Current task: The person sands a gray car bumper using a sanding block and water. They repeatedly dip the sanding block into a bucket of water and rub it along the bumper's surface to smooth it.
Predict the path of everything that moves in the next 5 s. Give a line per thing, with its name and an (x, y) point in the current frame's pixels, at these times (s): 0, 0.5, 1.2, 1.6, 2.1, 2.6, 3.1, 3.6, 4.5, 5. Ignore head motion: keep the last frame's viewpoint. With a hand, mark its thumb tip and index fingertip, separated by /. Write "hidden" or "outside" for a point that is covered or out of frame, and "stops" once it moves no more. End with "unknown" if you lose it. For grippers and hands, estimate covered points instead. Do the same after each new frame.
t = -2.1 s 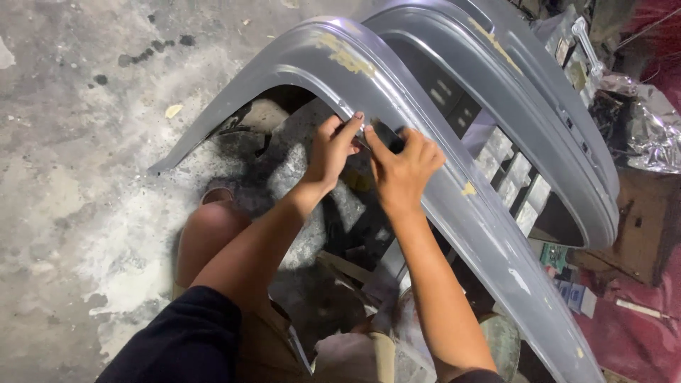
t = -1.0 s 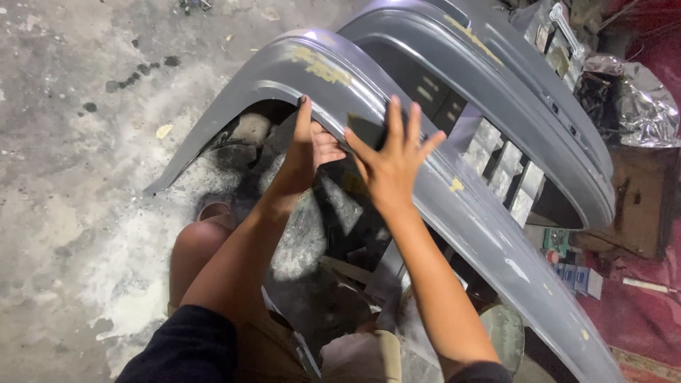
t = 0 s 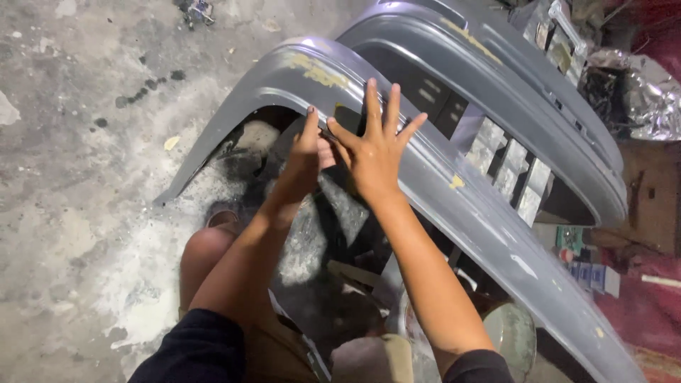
dark sanding pad with yellow edge: (353, 120) (453, 229) (448, 243) (438, 236) (425, 229) (364, 152) (400, 179) (400, 164) (391, 165) (365, 137)
left hand: (310, 97)/(330, 126) (370, 152)/(358, 152) (353, 143)/(340, 158) (368, 168)/(359, 155) (379, 159)/(368, 181) (262, 106)/(287, 115) (262, 111)/(285, 111) (249, 114)/(268, 109) (256, 114)/(272, 107) (237, 119)/(260, 108)
right hand: (332, 134)/(326, 125) (438, 244)/(439, 230) (432, 254)/(441, 239) (422, 247)/(434, 229) (415, 235)/(417, 222) (353, 165)/(338, 144) (389, 191)/(371, 170) (388, 178)/(363, 154) (378, 176)/(359, 158) (356, 153)/(328, 131)

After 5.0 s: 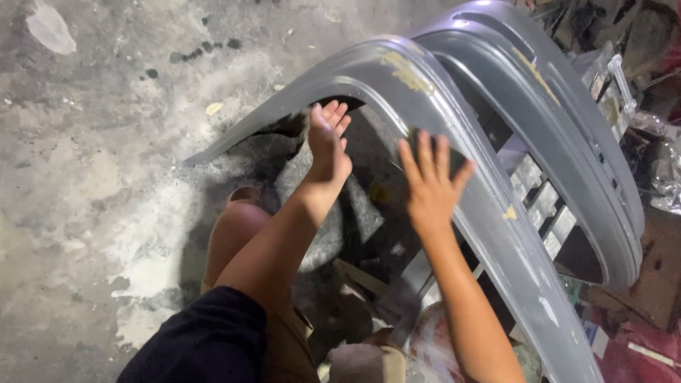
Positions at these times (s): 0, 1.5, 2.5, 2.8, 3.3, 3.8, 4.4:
dark sanding pad with yellow edge: (435, 155) (352, 80) (386, 109) (429, 156) (394, 116) (410, 126) (340, 204)
left hand: (314, 109)/(334, 103) (290, 102)/(304, 94) (302, 105)/(315, 97) (308, 109)/(322, 101) (304, 107)/(317, 100) (305, 106)/(319, 98) (340, 99)/(323, 84)
right hand: (420, 169)/(400, 141) (347, 104)/(326, 71) (375, 128)/(352, 99) (410, 168)/(395, 142) (383, 132)/(365, 102) (393, 139)/(376, 110) (328, 216)/(325, 224)

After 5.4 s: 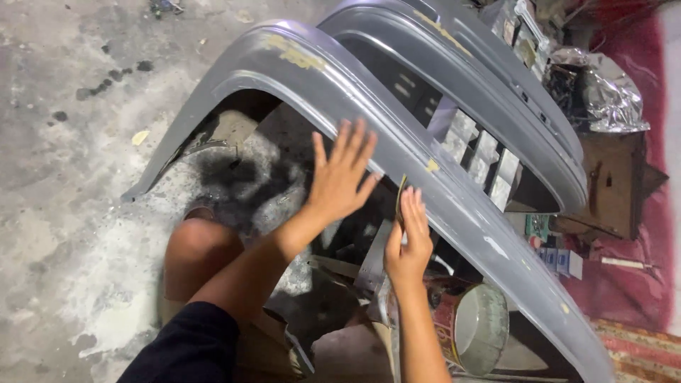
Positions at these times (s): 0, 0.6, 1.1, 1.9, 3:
dark sanding pad with yellow edge: (403, 199) (359, 109) (398, 171) (374, 149) (387, 161)
left hand: (374, 170)/(371, 128) (311, 119)/(269, 83) (310, 115)/(308, 118) (307, 112)/(307, 114) (307, 111)/(306, 111)
right hand: (397, 217)/(400, 193) (345, 137)/(338, 108) (381, 189)/(374, 165) (357, 167)/(350, 141) (367, 178)/(363, 152)

